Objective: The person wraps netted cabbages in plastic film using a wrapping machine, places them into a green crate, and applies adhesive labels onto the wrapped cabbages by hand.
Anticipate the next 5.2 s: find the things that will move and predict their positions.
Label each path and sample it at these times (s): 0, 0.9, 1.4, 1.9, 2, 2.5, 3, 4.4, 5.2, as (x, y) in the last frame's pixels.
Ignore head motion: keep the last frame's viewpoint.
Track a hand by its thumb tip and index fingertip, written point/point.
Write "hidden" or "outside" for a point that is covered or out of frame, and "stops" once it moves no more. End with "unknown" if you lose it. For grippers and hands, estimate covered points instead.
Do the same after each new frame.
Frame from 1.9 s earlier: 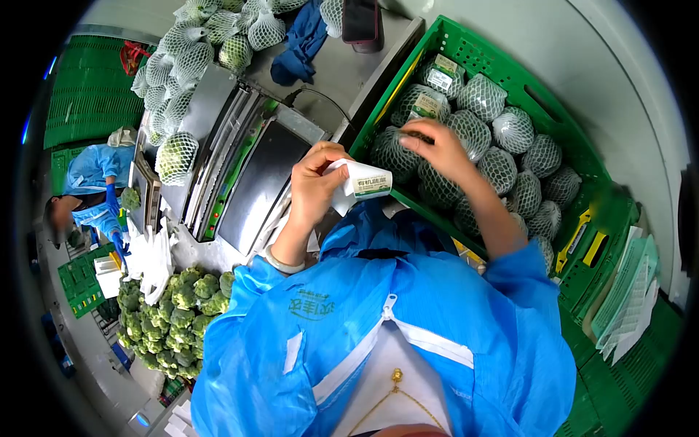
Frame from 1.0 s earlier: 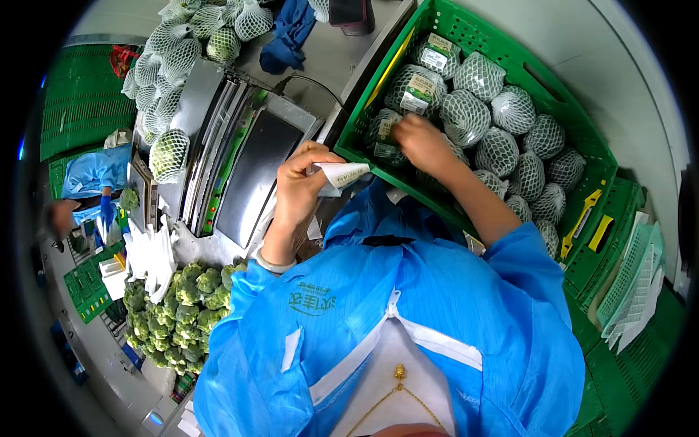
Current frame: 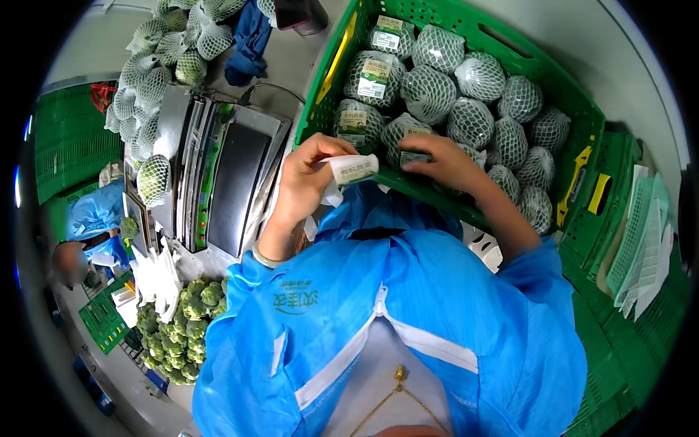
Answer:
strip of label backing paper: (335, 177) (351, 145) (355, 136) (372, 137) (377, 142) (383, 148) (410, 160) (413, 164) (423, 177)
green and white product label: (356, 168) (434, 91) stops
green and white product label: hidden (370, 151) (440, 45) stops
green and white product label: hidden hidden (373, 149) (389, 136) (401, 143) (485, 76) stops
green and white product label: hidden hidden hidden hidden hidden (397, 152) (434, 180) (485, 125) (481, 124)
green and white product label: hidden hidden hidden hidden hidden hidden hidden (414, 172) (466, 177)
left hand: (343, 164)/(347, 154) (362, 127)/(368, 124) (365, 116)/(349, 113) (383, 109)/(383, 105) (381, 118)/(368, 125) (389, 120)/(398, 118) (421, 146)/(421, 142) (429, 147)/(439, 138) (440, 163)/(453, 157)
right hand: (409, 168)/(402, 149) (409, 119)/(406, 103) (447, 38)/(456, 25) (404, 129)/(403, 116) (435, 123)/(435, 112) (483, 86)/(486, 75) (477, 149)/(477, 133) (485, 129)/(487, 114) (477, 174)/(477, 152)

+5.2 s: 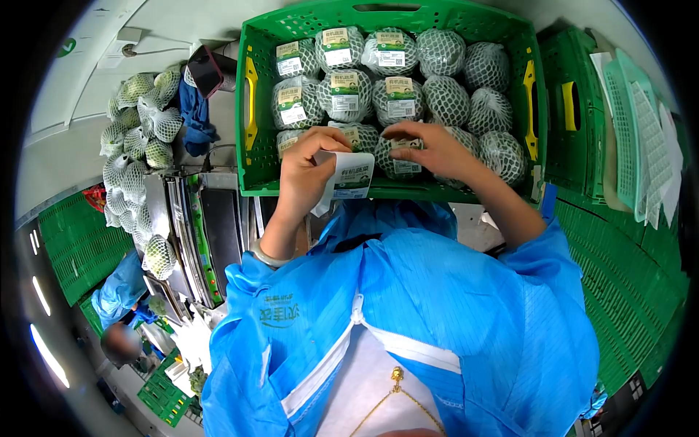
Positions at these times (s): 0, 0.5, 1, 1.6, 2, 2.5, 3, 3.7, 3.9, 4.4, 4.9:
strip of label backing paper: (330, 177) (353, 172) (362, 166) (367, 156) (352, 168) (360, 135) (342, 153) (355, 149) (355, 161) (367, 154) (374, 160)
green and white product label: (353, 176) (373, 166) (451, 159) stops
green and white product label: hidden hidden (384, 182) (457, 93) (446, 101) stops
green and white product label: hidden hidden hidden (395, 182) (377, 171) (435, 70) (443, 49) stops
green and white product label: hidden hidden hidden hidden hidden (391, 147) (368, 129) (476, 54) (486, 59) stops
green and white product label: hidden hidden hidden hidden hidden hidden (359, 179) (378, 154) (376, 144) (392, 139) (488, 107)
green and white product label: hidden hidden hidden hidden hidden hidden hidden hidden (369, 187) (371, 183) (386, 153)
left hand: (343, 156)/(349, 146) (362, 155)/(349, 161) (361, 151)/(350, 154) (366, 147)/(354, 156) (361, 140)/(377, 126) (363, 122)/(347, 131) (362, 104)/(370, 94) (370, 117)/(371, 100) (372, 118)/(375, 111) (385, 120)/(368, 122) (391, 118)/(398, 112)
right hand: (397, 148)/(390, 128) (442, 128)/(443, 120) (457, 151)/(462, 137) (460, 98)/(463, 90) (447, 109)/(448, 87) (459, 60)/(460, 57) (419, 75)/(414, 70) (488, 53)/(495, 53) (498, 56)/(500, 49) (421, 123)/(426, 115) (497, 104)/(500, 83)

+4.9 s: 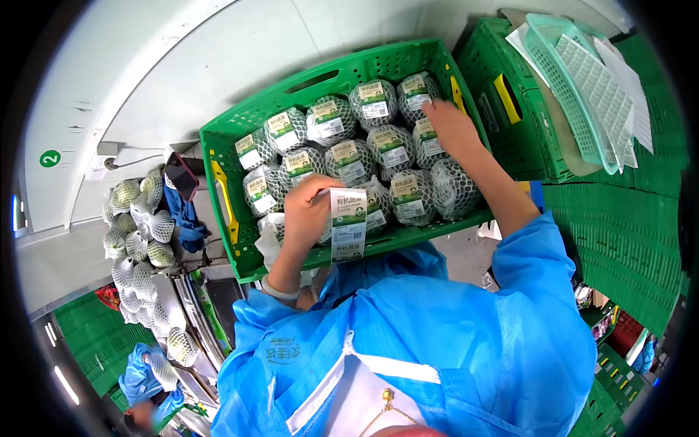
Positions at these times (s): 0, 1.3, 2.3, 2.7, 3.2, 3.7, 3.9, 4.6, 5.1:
strip of label backing paper: (336, 227) (298, 280) (277, 296) (268, 284) stops
sheet of small stickers: (596, 93) (596, 93) (596, 93) (596, 93) (596, 93) (596, 93) (596, 93) (508, 80) (390, 164)
blue cloth: (185, 217) (185, 217) (185, 217) (179, 210) (171, 212) (185, 211) stops
green and white product label: (348, 216) (460, 185) stops
left hand: (334, 190)/(337, 184) (286, 299)/(287, 301) (241, 319)/(235, 313) (184, 233)/(181, 228) (173, 239)/(170, 244) (151, 236)/(143, 229) (160, 250)/(156, 242) (390, 110)/(394, 68) (312, 105)/(314, 88)
right hand: (433, 133)/(429, 113) (296, 307)/(294, 295) (261, 288)/(269, 281) (248, 306)/(242, 295) (177, 252)/(177, 241) (201, 267)/(213, 252) (523, 181)/(540, 160) (654, 201)/(663, 179) (476, 263)/(465, 255)

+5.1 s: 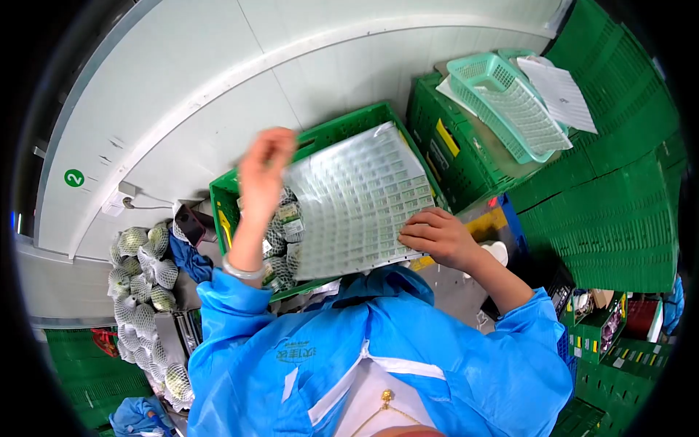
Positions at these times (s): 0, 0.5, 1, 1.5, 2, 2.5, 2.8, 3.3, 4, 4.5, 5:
sheet of small stickers: (358, 204) (365, 248) (351, 219) (337, 218) (354, 205) (339, 236) (318, 259) (306, 270) (287, 300) (285, 310) (275, 296)
left hand: (294, 146)/(295, 137) (401, 215)/(410, 201) (396, 211)/(409, 201) (373, 195)/(383, 191) (356, 179)/(359, 168) (307, 229)/(305, 211) (289, 238)/(283, 233) (274, 258)/(266, 248) (254, 256)/(252, 252) (263, 260)/(263, 258) (250, 248)/(251, 247)
right hand: (418, 244)/(405, 236) (411, 283)/(409, 263) (408, 228)/(417, 225) (386, 236)/(395, 230) (366, 196)/(372, 185) (341, 227)/(340, 210) (336, 238)/(335, 219) (330, 254)/(326, 230) (287, 256)/(287, 225) (279, 260)/(281, 252) (366, 207)/(370, 203)

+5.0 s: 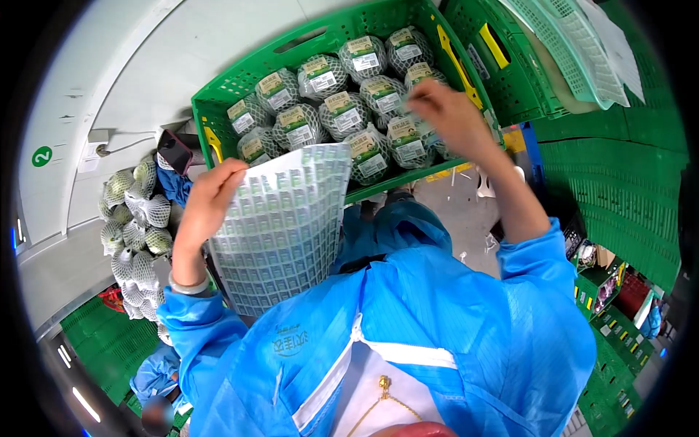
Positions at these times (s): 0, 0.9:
left hand: (244, 175)/(245, 173) (234, 189)/(232, 185)
right hand: (410, 114)/(414, 109) (421, 75)/(424, 63)

